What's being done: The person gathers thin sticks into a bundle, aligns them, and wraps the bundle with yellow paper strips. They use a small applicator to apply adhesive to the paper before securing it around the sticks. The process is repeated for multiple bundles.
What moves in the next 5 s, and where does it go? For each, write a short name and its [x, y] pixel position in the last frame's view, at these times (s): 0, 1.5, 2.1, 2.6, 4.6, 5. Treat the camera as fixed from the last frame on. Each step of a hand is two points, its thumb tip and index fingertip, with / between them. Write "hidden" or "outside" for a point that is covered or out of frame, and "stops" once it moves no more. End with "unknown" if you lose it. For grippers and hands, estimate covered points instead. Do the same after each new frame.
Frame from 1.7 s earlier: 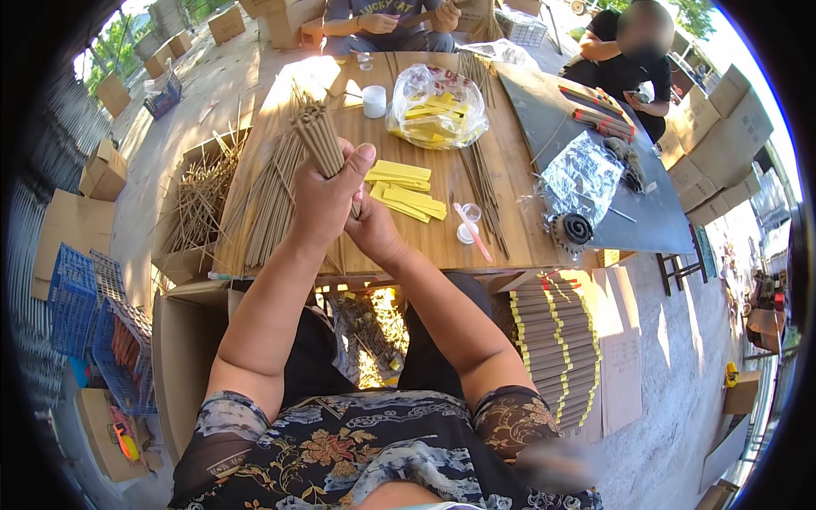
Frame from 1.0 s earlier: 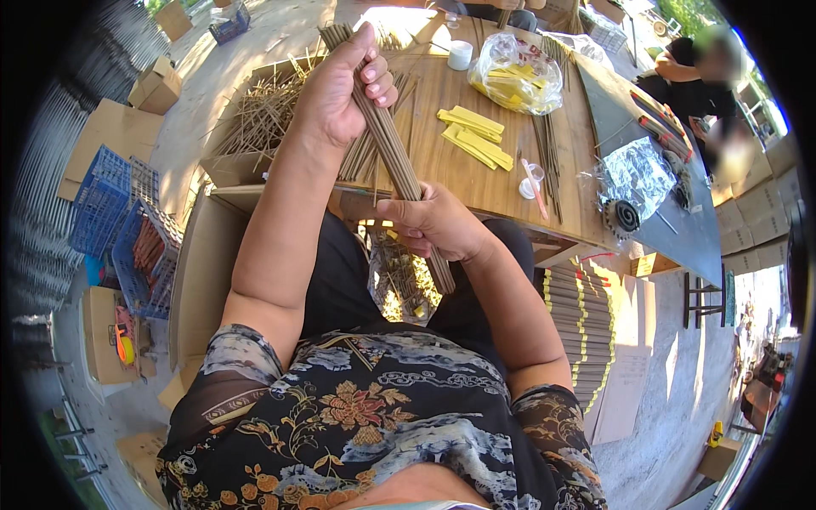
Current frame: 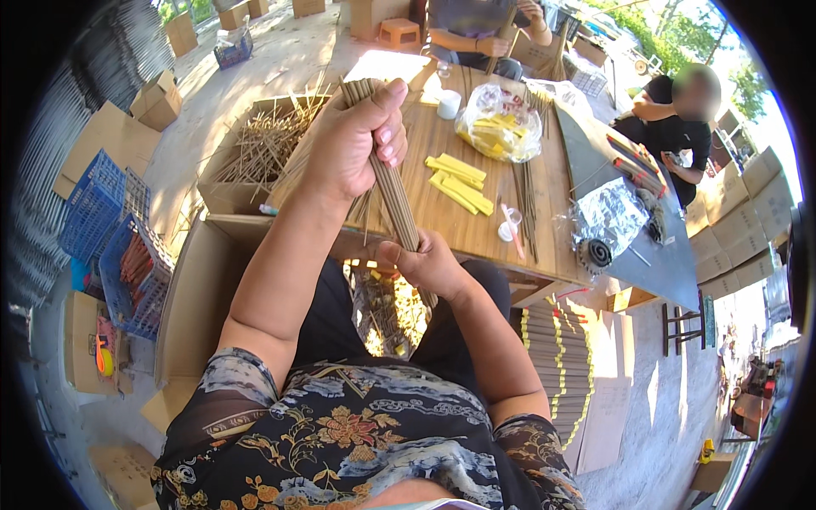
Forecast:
bundle of thin brown sticks: [393, 194] [426, 142] [420, 140] [401, 143] [307, 155] [401, 215]
left hand: [396, 85]/[386, 113] [422, 65]/[444, 96] [451, 100]/[436, 113] [428, 82]/[416, 97] [347, 128]/[348, 136] [430, 237]/[431, 220]
right hand: [383, 248]/[394, 256] [402, 172]/[405, 173] [399, 178]/[401, 174] [394, 182]/[401, 185] [385, 286]/[396, 282] [410, 169]/[411, 157]

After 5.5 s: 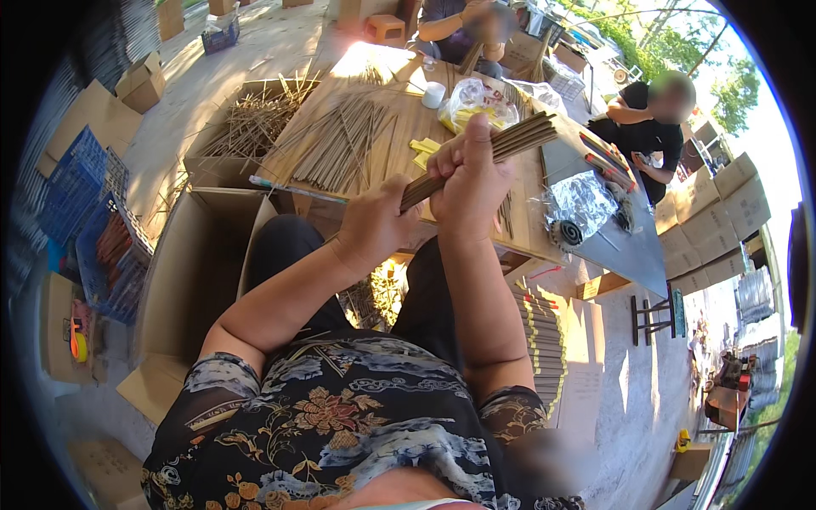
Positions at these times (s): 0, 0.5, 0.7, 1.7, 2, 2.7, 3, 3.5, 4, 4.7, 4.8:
bundle of thin brown sticks: [427, 186] [434, 195] [437, 192] [438, 197] [439, 200] [446, 140] [437, 136] [445, 149] [419, 188] [414, 199] [411, 200]
left hand: [419, 203]/[402, 194] [414, 254]/[414, 245] [416, 224]/[410, 206] [417, 239]/[418, 231] [414, 234]/[416, 224] [445, 175]/[445, 165] [443, 168]/[444, 157] [446, 177]/[444, 168] [415, 220]/[408, 193] [401, 232]/[401, 212] [406, 230]/[400, 212]
right hand: [480, 115]/[472, 146] [436, 156]/[430, 176] [444, 150]/[438, 172] [431, 170]/[424, 190] [442, 171]/[432, 187] [425, 104]/[425, 123] [420, 110]/[423, 126] [460, 89]/[454, 114] [439, 126]/[439, 147] [438, 143]/[436, 168] [438, 144]/[433, 173]

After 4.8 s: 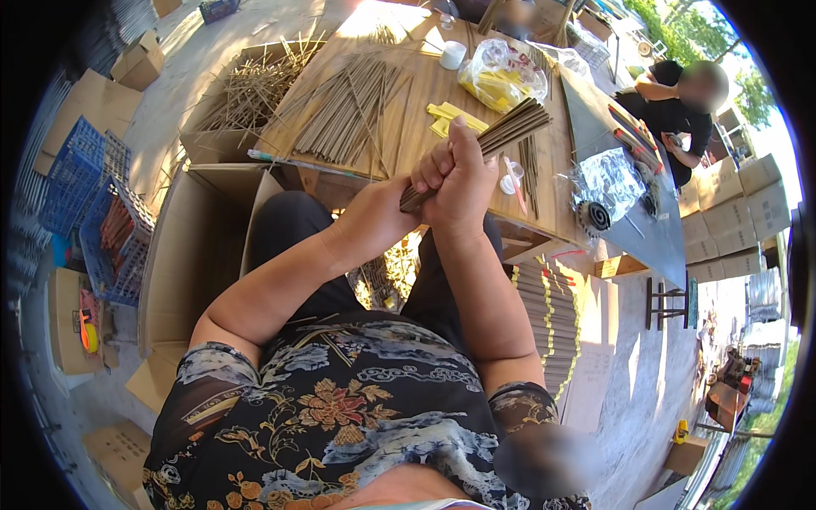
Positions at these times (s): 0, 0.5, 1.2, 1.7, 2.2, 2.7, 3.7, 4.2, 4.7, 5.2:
bundle of thin brown sticks: [431, 184] [441, 177] [442, 185] [440, 184] [437, 191] [430, 191] [414, 207] [411, 187] [384, 146] [377, 138]
left hand: [424, 215]/[417, 193] [415, 216]/[412, 198] [419, 229]/[420, 220] [422, 218]/[419, 198] [430, 229]/[427, 210] [424, 213]/[421, 208] [391, 205]/[408, 228] [389, 204]/[399, 218] [376, 145]/[388, 168] [364, 132]/[381, 152]
right hand: [465, 120]/[458, 155] [459, 129]/[455, 159] [459, 137]/[455, 164] [458, 133]/[456, 160] [459, 130]/[459, 159] [460, 129]/[458, 157] [434, 136]/[435, 166] [414, 128]/[421, 159] [451, 82]/[439, 89] [464, 144]/[465, 143]

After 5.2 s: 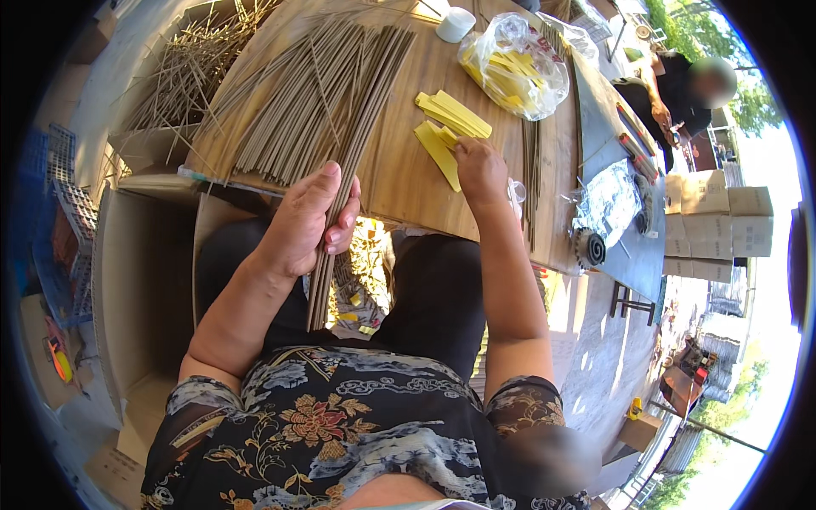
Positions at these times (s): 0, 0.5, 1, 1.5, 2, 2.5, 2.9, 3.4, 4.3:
bundle of thin brown sticks: [349, 172] [350, 172] [365, 227] [359, 301] [356, 296] [358, 299] [360, 300] [367, 300] [428, 327]
yellow paper strip: hidden [449, 137] [386, 237] [355, 313] [346, 303] [352, 307] [356, 313] [362, 316] [378, 320]
left hand: [330, 163]/[355, 192] [333, 164]/[358, 193] [358, 216]/[371, 254] [353, 305]/[367, 315] [335, 297]/[369, 287] [341, 309]/[370, 327] [341, 307]/[368, 324] [344, 311]/[371, 316] [390, 353]/[418, 290]
right hand: [459, 148]/[459, 143] [461, 136]/[461, 135] [405, 246]/[394, 247] [364, 315]/[369, 320] [352, 316]/[360, 320] [356, 319]/[363, 322] [362, 325]/[367, 325] [368, 328]/[368, 317] [412, 366]/[396, 350]

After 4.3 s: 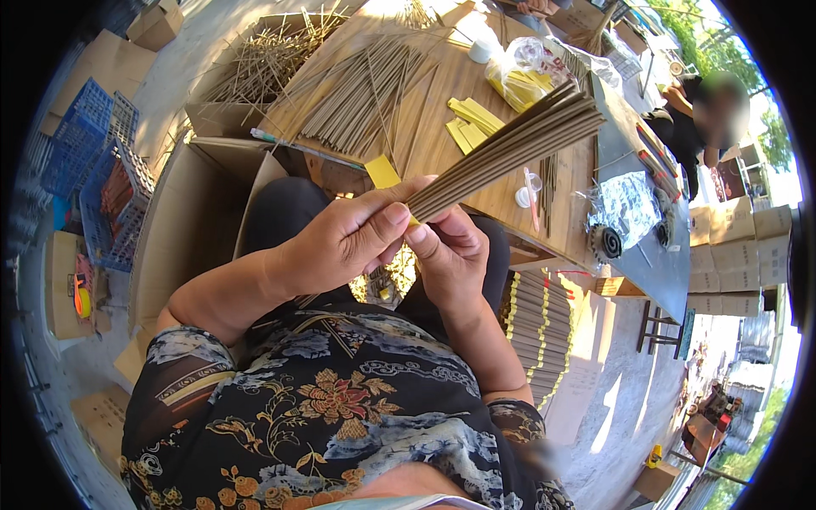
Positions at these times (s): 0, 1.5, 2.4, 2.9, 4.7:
bundle of thin brown sticks: [431, 201] [443, 210] [438, 218] [433, 209] [429, 189]
yellow paper strip: [393, 189] [388, 201] [399, 231] [406, 230] [403, 201]
left hand: [398, 211]/[428, 185] [409, 208]/[436, 216] [394, 232]/[414, 203] [390, 232]/[415, 196] [407, 231]/[415, 190]
right hand: [415, 232]/[404, 220] [416, 238]/[411, 199] [420, 211]/[421, 206] [424, 203]/[419, 208] [406, 223]/[418, 183]

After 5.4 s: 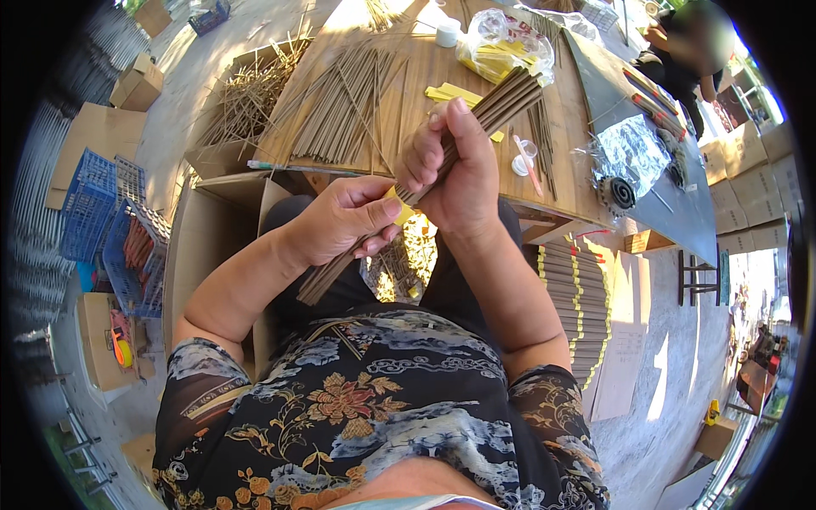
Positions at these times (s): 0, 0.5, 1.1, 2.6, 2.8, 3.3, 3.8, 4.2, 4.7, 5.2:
bundle of thin brown sticks: [418, 182] [441, 170] [425, 121] [419, 114] [420, 112] [403, 114] [384, 115] [381, 115] [376, 110] [370, 111]
yellow paper strip: [399, 205] [406, 191] [411, 159] [416, 148] [417, 144] [403, 142] [385, 146] [377, 148] [379, 143] [374, 140]
small pink glue applicator: [528, 164] [528, 164] [529, 163] [543, 170] [549, 175] [477, 164] [424, 161] [415, 165] [421, 164] [421, 160]
left hand: [399, 201]/[403, 216] [416, 205]/[410, 207] [413, 155]/[419, 166] [406, 138]/[420, 155] [405, 133]/[424, 149] [383, 124]/[421, 141] [359, 126]/[408, 144] [354, 130]/[405, 147] [356, 130]/[403, 139] [346, 124]/[397, 137]
right hand: [461, 106]/[441, 125] [458, 106]/[456, 138] [537, 156]/[555, 163] [560, 178]/[559, 178] [568, 185]/[566, 187] [520, 181]/[511, 176] [473, 172]/[463, 168] [464, 173]/[454, 170] [469, 173]/[460, 169] [469, 192]/[474, 170]

